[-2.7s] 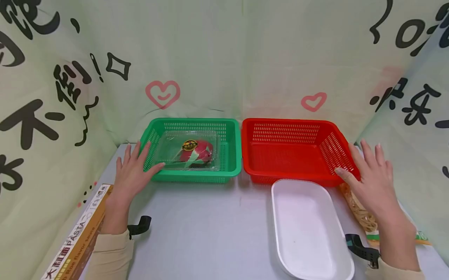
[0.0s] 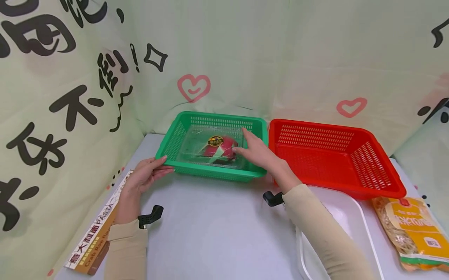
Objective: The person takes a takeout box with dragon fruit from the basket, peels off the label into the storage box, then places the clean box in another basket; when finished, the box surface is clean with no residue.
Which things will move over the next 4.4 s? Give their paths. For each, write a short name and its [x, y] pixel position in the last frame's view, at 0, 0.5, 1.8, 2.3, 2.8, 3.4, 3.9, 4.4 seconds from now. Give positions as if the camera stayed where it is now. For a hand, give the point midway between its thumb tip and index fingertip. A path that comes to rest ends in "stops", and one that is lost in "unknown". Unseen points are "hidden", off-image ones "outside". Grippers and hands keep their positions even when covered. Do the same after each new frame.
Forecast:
clear plastic takeout box with dragon fruit: [212, 147] [212, 147] [208, 147] [206, 145] [207, 140] [205, 140] [209, 142] [222, 160]
round black and gold label sticker: [215, 141] [216, 140] [211, 140] [209, 139] [211, 133] [212, 131] [216, 134] [231, 153]
right hand: [243, 139] [241, 137] [236, 140] [237, 138] [240, 136] [244, 135] [253, 142] [270, 160]

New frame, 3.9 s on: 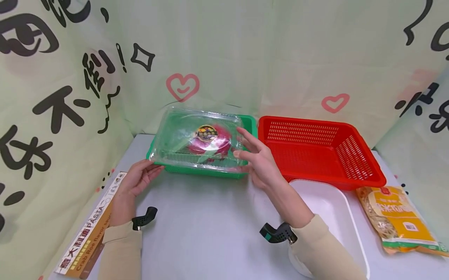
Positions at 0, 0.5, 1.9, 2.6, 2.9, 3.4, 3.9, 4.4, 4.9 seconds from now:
clear plastic takeout box with dragon fruit: [199, 140] [213, 157] [224, 211] [221, 215] stops
round black and gold label sticker: [206, 132] [221, 150] [230, 203] [225, 207] stops
left hand: [165, 159] [166, 159] [166, 159] [165, 159] [166, 161] [178, 172] [199, 181] [211, 192] [214, 195]
right hand: [242, 139] [259, 156] [267, 207] [263, 212] [263, 214] [270, 217] [259, 211] [246, 198] [226, 202]

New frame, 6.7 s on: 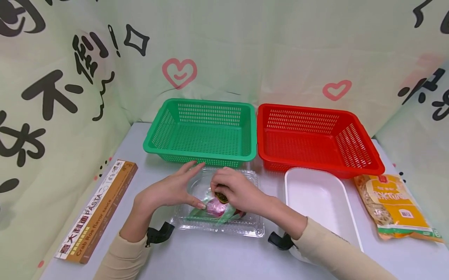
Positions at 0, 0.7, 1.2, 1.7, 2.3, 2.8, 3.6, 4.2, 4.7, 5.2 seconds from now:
round black and gold label sticker: [222, 196] [233, 192] [253, 187] [279, 189] [310, 200] [309, 205] stops
right hand: [221, 190] [237, 183] [260, 180] [286, 180] [313, 190] [310, 193] [311, 182] [339, 172] [356, 172] [363, 167]

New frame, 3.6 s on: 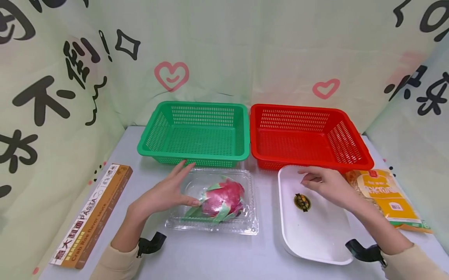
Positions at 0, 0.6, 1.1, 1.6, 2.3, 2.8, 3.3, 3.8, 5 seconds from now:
clear plastic takeout box with dragon fruit: [213, 201] [213, 201] [213, 201] [214, 201] [214, 202] [219, 202] [221, 201] [221, 201] [226, 203]
left hand: [205, 181] [193, 176] [191, 188] [192, 192] [193, 188] [196, 192] [196, 194] [198, 196] [200, 197]
right hand: [304, 179] [330, 168] [346, 168] [353, 163] [351, 163] unknown

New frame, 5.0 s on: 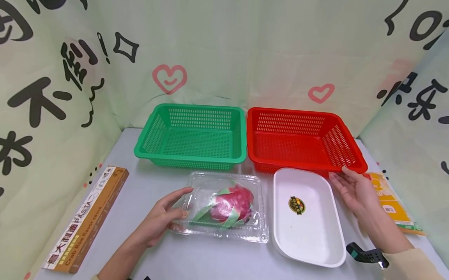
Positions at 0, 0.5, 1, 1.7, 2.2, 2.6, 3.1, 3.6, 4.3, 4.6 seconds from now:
clear plastic takeout box with dragon fruit: [222, 206] [226, 205] [237, 204] [251, 180] [266, 146] [277, 133] [291, 126] [292, 131] [299, 138] [300, 139]
left hand: [197, 199] [197, 198] [205, 192] [215, 173] [230, 142] [246, 129] [264, 121] [272, 123] [285, 130] [284, 131]

